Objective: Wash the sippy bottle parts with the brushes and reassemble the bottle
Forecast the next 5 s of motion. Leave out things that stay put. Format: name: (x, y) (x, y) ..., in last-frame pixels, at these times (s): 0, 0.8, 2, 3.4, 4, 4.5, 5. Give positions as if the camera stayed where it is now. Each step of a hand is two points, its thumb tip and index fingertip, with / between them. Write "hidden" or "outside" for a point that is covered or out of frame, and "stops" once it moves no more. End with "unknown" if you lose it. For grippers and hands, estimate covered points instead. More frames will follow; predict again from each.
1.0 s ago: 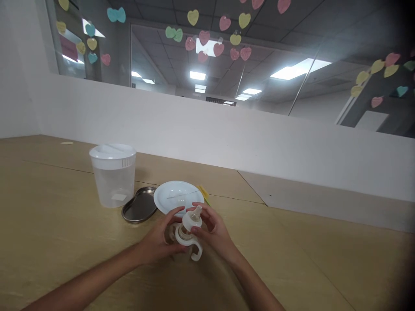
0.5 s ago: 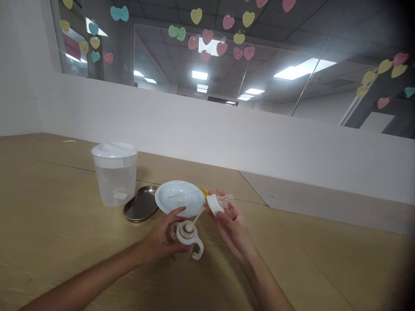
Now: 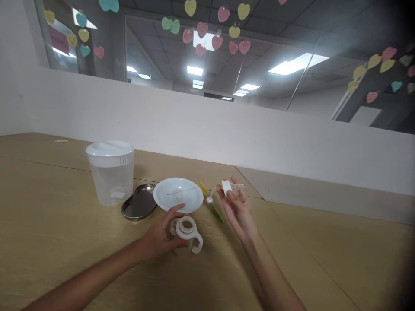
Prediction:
white screw collar ring: (226, 187) (193, 196) (189, 191) (188, 199) (184, 203) stops
clear silicone nipple: (236, 187) (193, 193) (189, 188) hidden hidden hidden hidden
translucent pitcher with white lid: (112, 173) (112, 173) (112, 173) (112, 173) (122, 174) (129, 174) (135, 178)
left hand: (187, 244)/(185, 206) (186, 241)/(185, 206) (181, 234)/(181, 203) (77, 165)/(70, 161) unknown
right hand: (229, 190)/(232, 179) (191, 200)/(195, 184) (183, 195)/(188, 192) (186, 202)/(189, 195) (180, 200)/(184, 200) (182, 196)/(185, 201) (190, 189)/(190, 194)

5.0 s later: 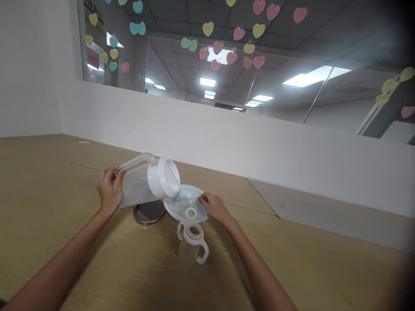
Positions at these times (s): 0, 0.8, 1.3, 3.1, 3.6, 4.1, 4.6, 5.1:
translucent pitcher with white lid: (148, 182) (149, 186) (135, 175) (127, 178) stops
yellow sponge brush with green handle: (212, 197) (212, 197) (212, 197) (228, 193) (219, 196) (217, 200) stops
left hand: (123, 170)/(122, 168) (127, 171)/(127, 166) (107, 170)/(105, 170) (137, 165)/(142, 161) (194, 206)/(197, 207) (194, 205)/(195, 208) (195, 202)/(196, 203) (188, 215)/(184, 216)
right hand: (200, 198)/(200, 204) (206, 195)/(204, 200) (209, 194)/(207, 197) (233, 222)/(231, 215) (228, 224)/(226, 219) (227, 226)/(224, 220) stops

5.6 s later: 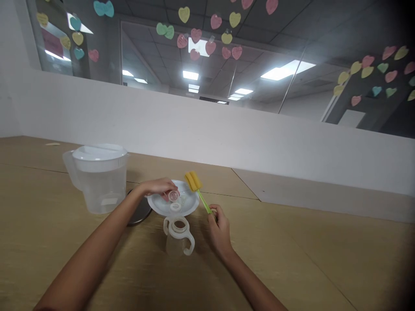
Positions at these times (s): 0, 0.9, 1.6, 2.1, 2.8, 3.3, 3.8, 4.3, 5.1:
straw with white weighted end: hidden (180, 177) (181, 176) (181, 184) (170, 181) (150, 187) (133, 206) stops
clear dome bottle cap: hidden (172, 197) (172, 197) (172, 197) (172, 197) (172, 197) (172, 197) (174, 189) (176, 177)
yellow sponge brush with green handle: (198, 192) (200, 190) (198, 191) (195, 192) (205, 186) (199, 190) (195, 193) stops
left hand: (179, 191)/(178, 197) (185, 175)/(188, 178) (187, 174)/(186, 175) (186, 181)/(185, 184) (178, 172)/(177, 174) (159, 176)/(158, 179) (144, 193)/(144, 193) (170, 199)/(170, 191) (173, 170)/(184, 171)
right hand: (211, 214)/(207, 211) (210, 216)/(208, 211) (208, 217)/(205, 211) (206, 218)/(202, 212) (212, 211)/(207, 201) (207, 209)/(203, 204) (205, 210)/(199, 207) stops

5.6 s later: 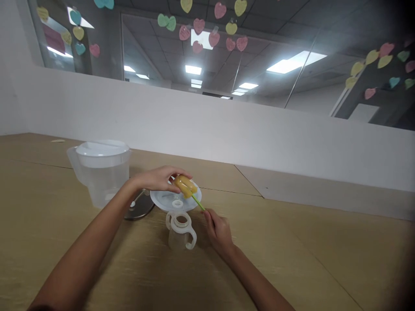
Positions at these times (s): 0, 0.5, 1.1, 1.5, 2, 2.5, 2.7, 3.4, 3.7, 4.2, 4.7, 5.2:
clear silicone nipple: hidden hidden hidden hidden hidden hidden hidden (181, 168) (183, 175) (145, 186) (145, 200) hidden
clear dome bottle cap: (180, 182) (152, 169) (145, 188) (147, 187) (147, 192) stops
yellow sponge brush with green handle: (193, 196) (204, 187) (193, 194) (193, 195) (198, 191) (198, 191) (198, 190) (198, 191) (191, 197) (207, 185) stops
left hand: (185, 191)/(195, 179) (149, 171)/(156, 162) (146, 192)/(153, 186) (149, 186)/(154, 177) (178, 198)/(179, 196) (173, 198)/(176, 198) (174, 197)/(176, 199) (182, 165)/(181, 166) (184, 174)/(182, 176) (144, 183)/(146, 182) (144, 206)/(147, 201) (177, 205)/(175, 201)
right hand: (206, 213)/(200, 215) (214, 206)/(206, 209) (206, 212)/(200, 215) (207, 212)/(202, 214) (210, 209)/(205, 212) (210, 209)/(205, 211) (211, 208)/(204, 211) (208, 207)/(203, 213) (206, 211)/(201, 215) (216, 204)/(210, 208) stops

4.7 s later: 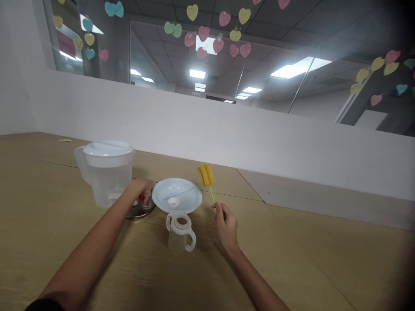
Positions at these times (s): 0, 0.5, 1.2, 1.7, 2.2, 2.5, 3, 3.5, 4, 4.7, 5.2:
white screw collar ring: (174, 202) (173, 204) (178, 191) (188, 170) (189, 174) (187, 173) (186, 179) (185, 185) (161, 173) (145, 203) (147, 205)
yellow sponge brush with green handle: (210, 187) (209, 187) (206, 189) (200, 193) (201, 192) (208, 188) (196, 195) (194, 199) (197, 194) stops
left hand: (145, 206)/(148, 202) (177, 207)/(176, 203) (177, 195)/(177, 195) (187, 168)/(187, 170) (190, 180)/(196, 161) (185, 180)/(193, 158) (179, 183)/(202, 164) (183, 189)/(195, 165) (169, 172)/(168, 169) (148, 207)/(148, 200) (147, 205)/(148, 198)
right hand: (218, 204)/(212, 210) (217, 205)/(210, 208) (215, 205)/(209, 211) (209, 210)/(204, 216) (211, 207)/(206, 214) (216, 207)/(209, 211) (208, 209)/(202, 210) (207, 214)/(201, 212) (209, 212)/(204, 211) (210, 211)/(206, 213) (209, 212)/(205, 215)

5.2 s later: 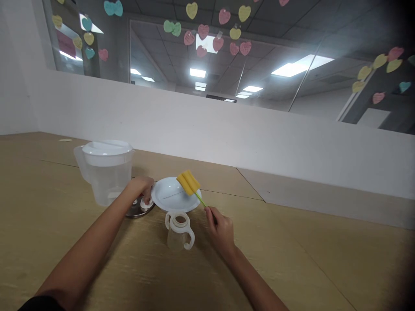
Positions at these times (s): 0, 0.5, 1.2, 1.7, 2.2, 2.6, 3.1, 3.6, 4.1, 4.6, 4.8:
clear sippy bottle with white handles: (178, 232) (180, 236) (178, 230) (174, 233) (172, 172) (171, 174) (176, 177) (177, 182) (174, 176) (196, 173) (182, 174)
yellow sponge brush with green handle: (195, 194) (198, 192) (200, 190) (200, 189) (211, 189) (197, 189) (194, 195) (188, 189) (199, 188) (232, 183) (223, 183)
left hand: (146, 203)/(147, 197) (179, 248)/(189, 225) (174, 237)/(185, 216) (169, 240)/(184, 222) (178, 185)/(183, 166) (177, 182)/(185, 167) (182, 178)/(187, 177) (180, 188)/(193, 181) (177, 180)/(190, 169) (202, 181)/(214, 177) (188, 184)/(190, 160)
right hand: (208, 210)/(205, 214) (210, 209)/(205, 212) (211, 208)/(206, 210) (212, 207)/(206, 209) (219, 212)/(218, 209) (211, 211)/(208, 210) (208, 213)/(205, 213) (205, 213)/(204, 211) (230, 205)/(228, 221) (254, 201)/(249, 211) (247, 199)/(243, 211)

